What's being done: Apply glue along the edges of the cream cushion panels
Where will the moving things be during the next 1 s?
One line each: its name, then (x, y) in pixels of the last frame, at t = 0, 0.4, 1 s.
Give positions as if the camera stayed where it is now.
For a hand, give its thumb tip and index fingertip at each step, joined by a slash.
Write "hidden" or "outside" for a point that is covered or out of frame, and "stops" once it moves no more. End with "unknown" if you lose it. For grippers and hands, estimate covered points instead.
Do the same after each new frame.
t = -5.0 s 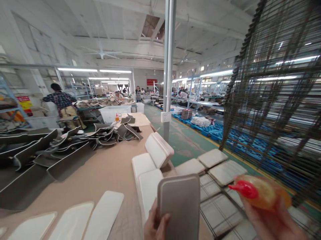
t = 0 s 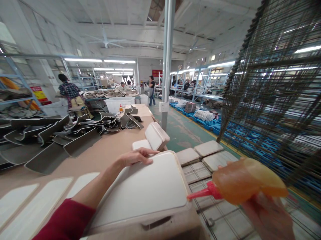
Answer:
long cream cushion panel: (140, 191) (139, 187) (146, 181)
amber glue bottle with red nozzle: hidden (245, 182) (228, 168)
left hand: (152, 164)/(162, 154) (151, 158)/(158, 148) (149, 154)/(152, 144)

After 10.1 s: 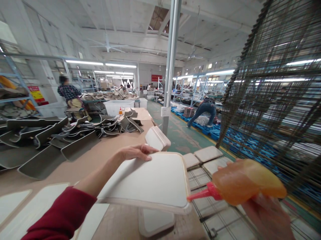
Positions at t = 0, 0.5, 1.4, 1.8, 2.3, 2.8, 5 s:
long cream cushion panel: (148, 181) (142, 178) (152, 181) (154, 183) (158, 183) (164, 182) (169, 167)
amber glue bottle with red nozzle: hidden hidden (240, 181) (234, 179) (236, 182) (241, 186) hidden
left hand: (152, 161)/(162, 155) (149, 159)/(158, 152) (152, 161)/(156, 152) (154, 160)/(156, 151) (159, 158)/(159, 150) (167, 154)/(167, 148) (169, 144)/(169, 142)

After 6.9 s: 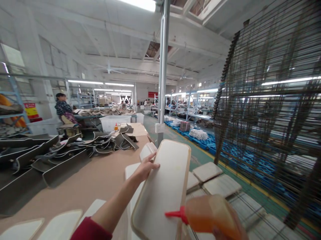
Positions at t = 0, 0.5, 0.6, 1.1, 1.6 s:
amber glue bottle with red nozzle: (205, 208) (200, 209) (199, 210) (192, 204) (203, 196)
left hand: (160, 167)/(157, 153) (161, 171)/(160, 156) (160, 171)/(159, 156) (161, 168)/(163, 154) (162, 167)/(165, 154)

